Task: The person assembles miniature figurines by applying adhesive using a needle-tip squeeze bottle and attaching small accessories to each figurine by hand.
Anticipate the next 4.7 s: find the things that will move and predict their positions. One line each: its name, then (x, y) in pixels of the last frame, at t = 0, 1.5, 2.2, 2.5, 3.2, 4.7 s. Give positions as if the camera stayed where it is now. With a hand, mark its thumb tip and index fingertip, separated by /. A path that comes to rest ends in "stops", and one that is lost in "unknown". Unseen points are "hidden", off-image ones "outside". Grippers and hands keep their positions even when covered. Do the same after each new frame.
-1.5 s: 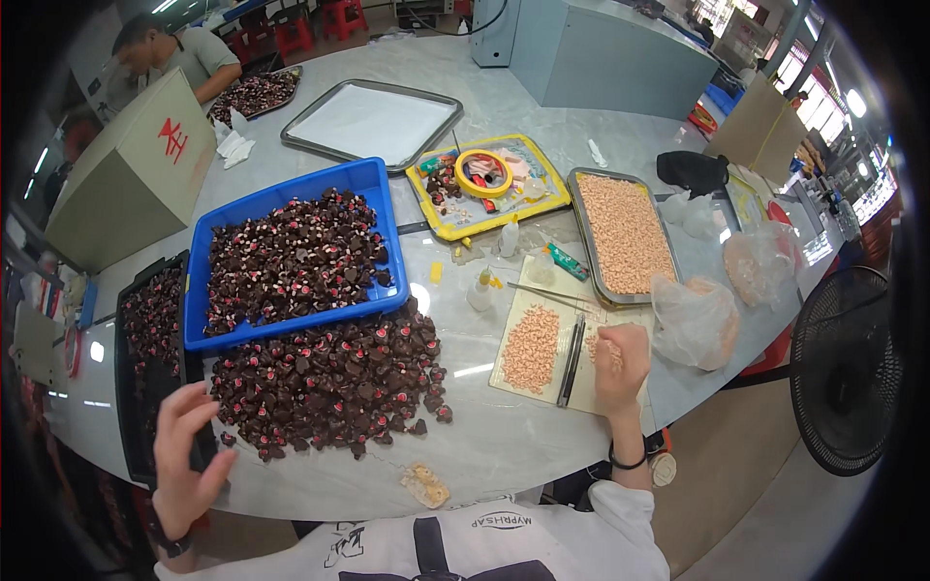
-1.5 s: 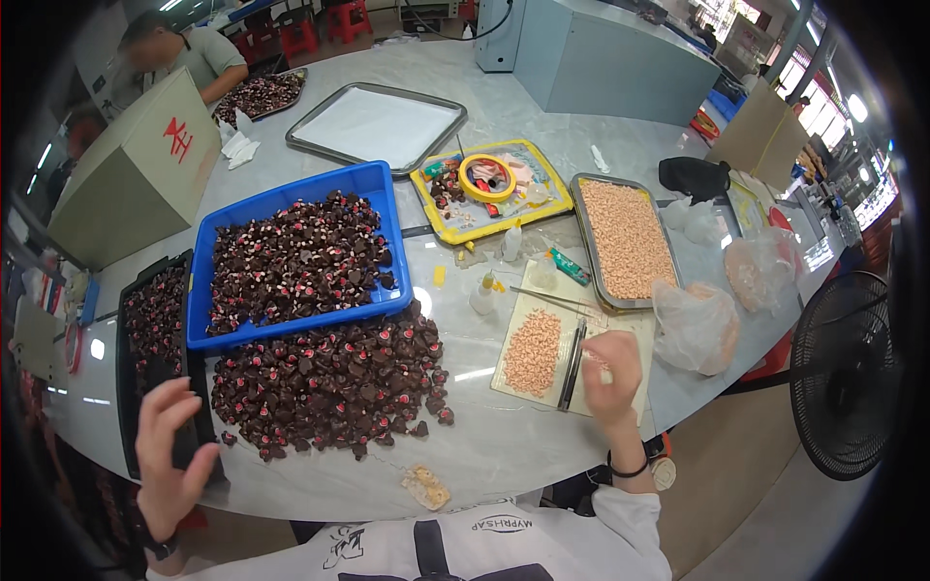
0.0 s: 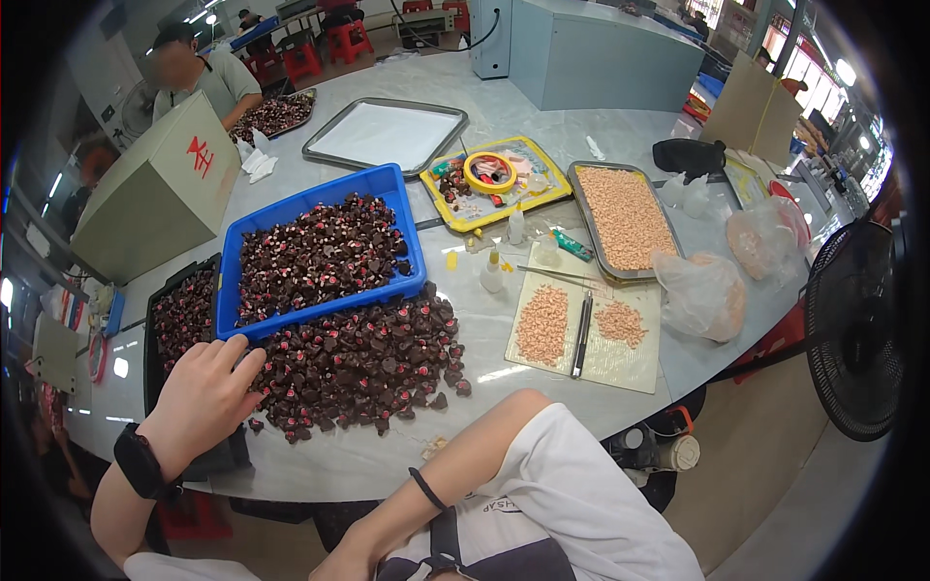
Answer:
left hand: (254, 399)/(258, 359) (284, 413)/(289, 376) (270, 392)/(270, 357) (277, 417)/(277, 385) (298, 423)/(297, 388) (320, 421)/(310, 400)
right hand: outside (285, 556)/outside (281, 528)/(332, 566) (294, 565)/(346, 577) (294, 573)/outside outside

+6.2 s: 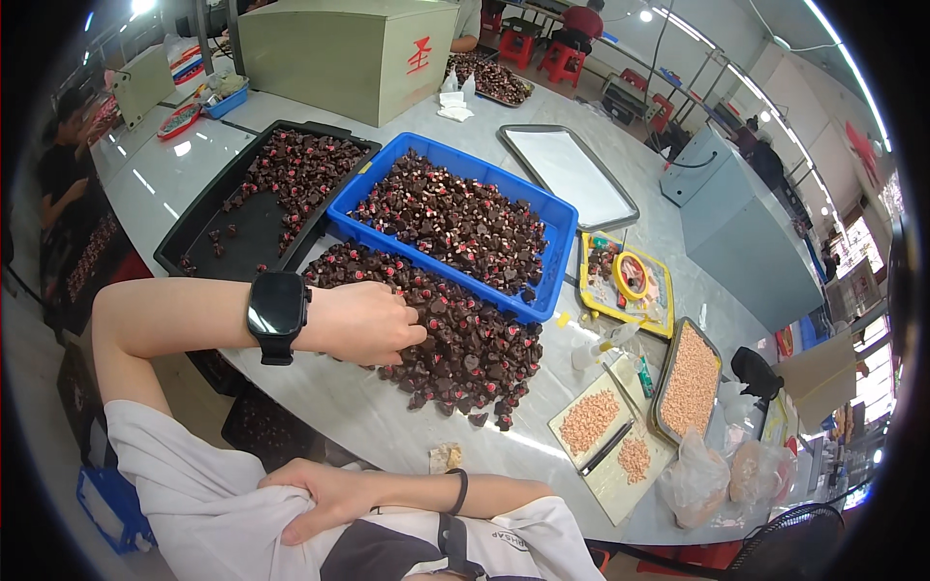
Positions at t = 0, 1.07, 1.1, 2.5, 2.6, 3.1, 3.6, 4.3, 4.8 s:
needle-tip glue bottle with yellow cap: (587, 356) (587, 356) (587, 356) (525, 453) (537, 458) (564, 452) (591, 446) (566, 465) (533, 468)
brown figurine with red patch: hidden hidden hidden hidden hidden (452, 449) (462, 426) (476, 448) (472, 447)
left hand: (391, 355)/(401, 334) outside outside (290, 331)/(295, 320) (293, 359)/(307, 360) (438, 457)/(452, 439) (445, 435)/(462, 413) (459, 466)/(484, 435) (454, 460)/(474, 433)
right hand: (286, 543)/(271, 520) (500, 524)/(498, 510) (502, 524)/(503, 511) (533, 460)/(546, 443) (524, 470)/(546, 449) (548, 462)/(570, 446) (600, 466)/(588, 450) (586, 498)/(564, 468) (533, 500)/(521, 460)

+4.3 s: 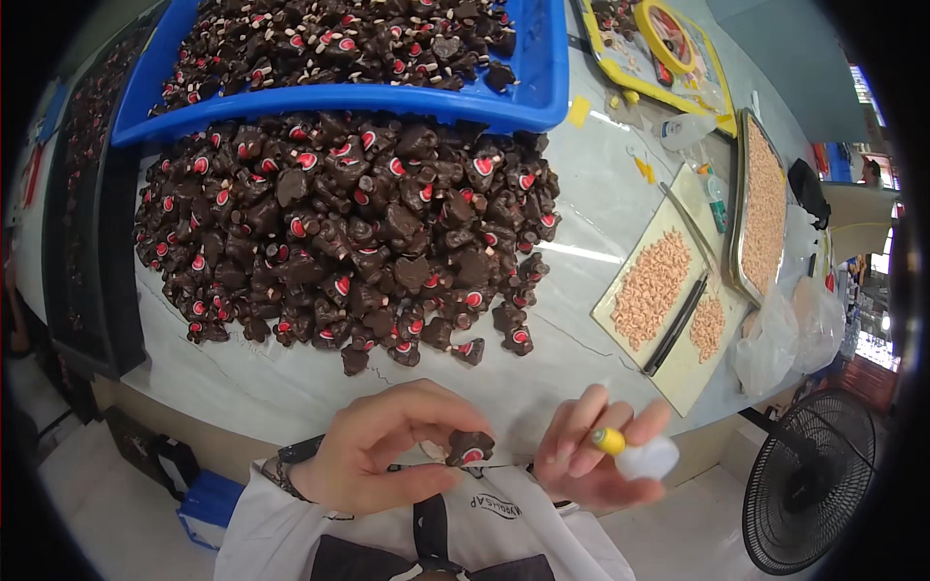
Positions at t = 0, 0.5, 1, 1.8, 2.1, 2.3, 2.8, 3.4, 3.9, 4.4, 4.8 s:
needle-tip glue bottle with yellow cap: (636, 455) (550, 443) (530, 416) (530, 420) (551, 428) (668, 398) (654, 388) (540, 392) (528, 420) (670, 401) (701, 360)
brown figurine with red patch: (469, 449) (463, 437) (466, 433) (454, 419) (445, 419) (429, 422) (467, 441) (484, 451) (478, 438) (461, 434) (461, 435)
left hand: (449, 484)/(476, 424) (438, 470)/(460, 407) (440, 466)/(464, 401) (436, 456)/(447, 384) (428, 457)/(434, 380) (417, 456)/(418, 382) (448, 473)/(473, 405) (465, 473)/(500, 420) (464, 472)/(474, 414) (455, 450)/(475, 412) (455, 454)/(474, 411)
right hand: (664, 490)/(630, 438) (582, 547)/(555, 460) (577, 510)/(542, 451) (586, 512)/(546, 454) (567, 526)/(540, 455) (653, 456)/(695, 424) (633, 376)/(678, 393) (494, 425)/(545, 429) (490, 429)/(537, 462) (610, 410)/(629, 416) (687, 338)/(708, 341)

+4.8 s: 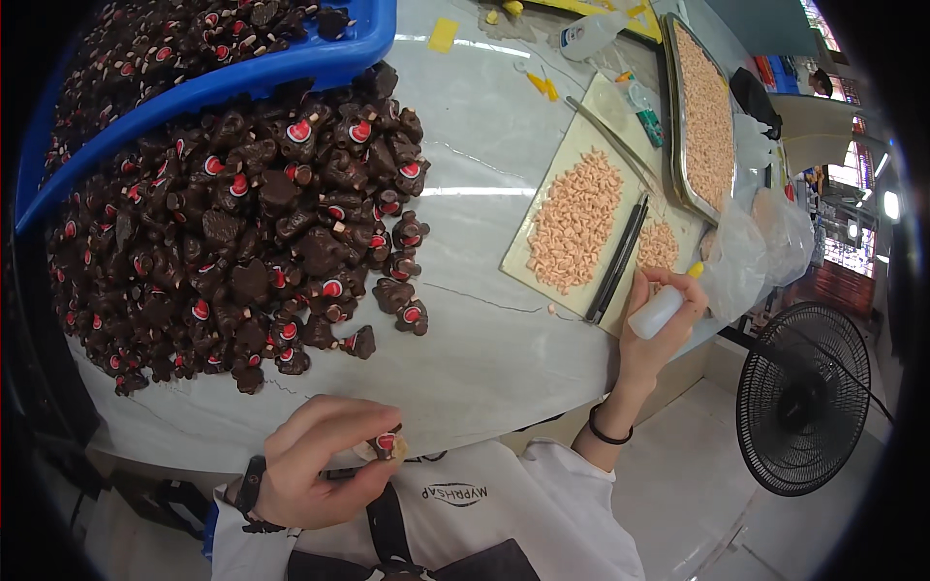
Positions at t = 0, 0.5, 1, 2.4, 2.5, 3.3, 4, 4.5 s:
needle-tip glue bottle with yellow cap: (660, 309) (663, 303) (661, 306) (508, 452) (506, 453) (520, 474) (524, 485) outside
brown figurine with red patch: (384, 442) (419, 474) (402, 476) (391, 431) (390, 432) (418, 443) (394, 427) (309, 438)
tiny peach accessory piece: hidden hidden hidden (415, 449) (413, 450) (418, 432) (406, 407) hidden
crumpled glue-stained tissue: hidden (363, 420) (322, 391) stops
left hand: (387, 459)/(387, 415) (414, 489)/(437, 452) (400, 481)/(417, 448) (391, 446)/(373, 434) (390, 444)/(374, 436) (413, 466)/(412, 423) (398, 441)/(391, 388) (317, 444)/(312, 413)
right hand: (641, 275)/(666, 276) (645, 269)/(675, 270) (646, 272)/(673, 275) (415, 461)/(491, 425) (415, 460)/(488, 425) (421, 455)/(516, 448) (441, 462)/(547, 460) outside

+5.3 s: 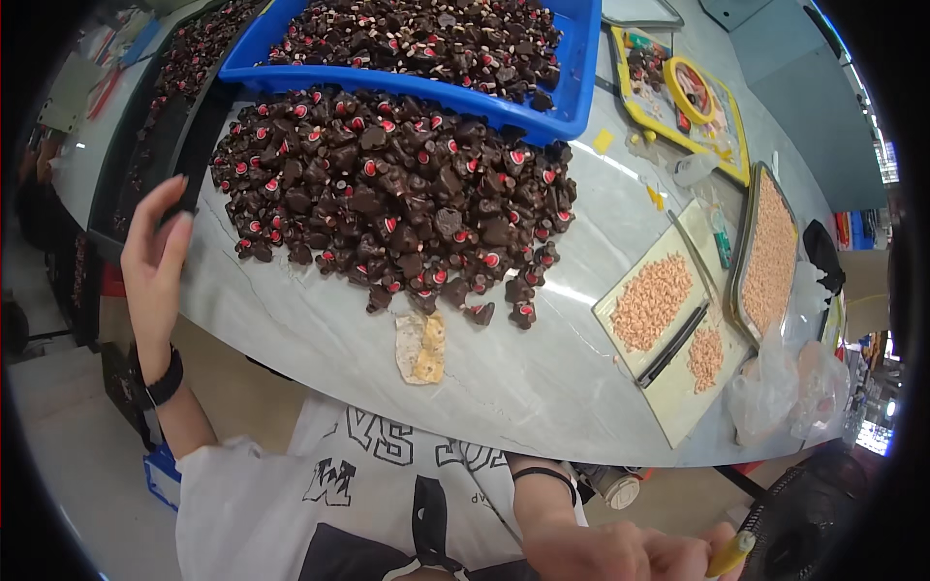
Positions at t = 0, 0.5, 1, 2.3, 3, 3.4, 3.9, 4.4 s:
needle-tip glue bottle with yellow cap: (725, 561) (750, 539) (739, 531) (576, 449) (572, 441) (569, 440) (570, 434) (647, 422)
left hand: (183, 216)/(179, 177) (209, 191)/(216, 155) (201, 200)/(204, 171) (452, 381)/(466, 349) (454, 398)/(468, 361) (451, 399)/(465, 363) (459, 388)/(468, 344) (461, 404)/(471, 362)
right hand: outside outside/(753, 566) outside/(751, 552) (518, 432)/(560, 416) (584, 497)/(542, 402) (577, 491)/(537, 401) (584, 476)/(534, 398) (629, 383)/(664, 382)

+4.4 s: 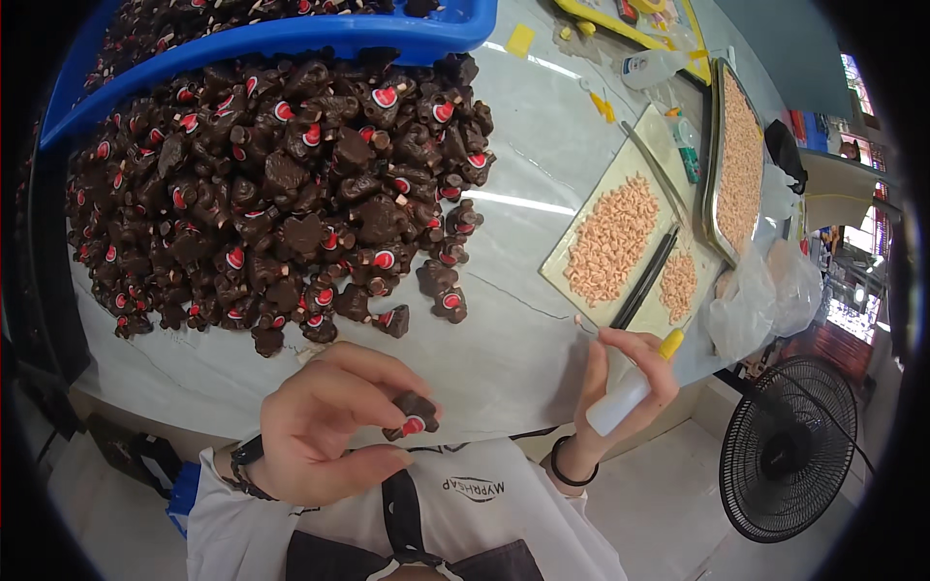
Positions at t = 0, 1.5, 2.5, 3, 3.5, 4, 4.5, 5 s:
needle-tip glue bottle with yellow cap: (625, 395) (552, 426) (530, 470) (546, 499) (516, 463) (507, 460) (641, 460) (658, 345)
brown figurine with red patch: (413, 417) (447, 439) (438, 465) (431, 440) (414, 430) (417, 423) (427, 438) (428, 444)
tiny peach accessory piece: hidden hidden hidden (483, 437) (438, 421) (436, 419) hidden hidden
left hand: (398, 455)/(391, 417) (438, 471)/(456, 408) (418, 489)/(459, 399) (427, 478)/(417, 395) (418, 452)/(403, 406) (419, 447)/(402, 396) (429, 456)/(430, 420) (428, 463)/(425, 425)
right hand: (597, 344)/(641, 350) (454, 436)/(502, 431) (471, 413)/(503, 432) (472, 422)/(538, 461) (452, 428)/(480, 439) (445, 438)/(462, 432) (607, 385)/(653, 408) (643, 310)/(671, 312)

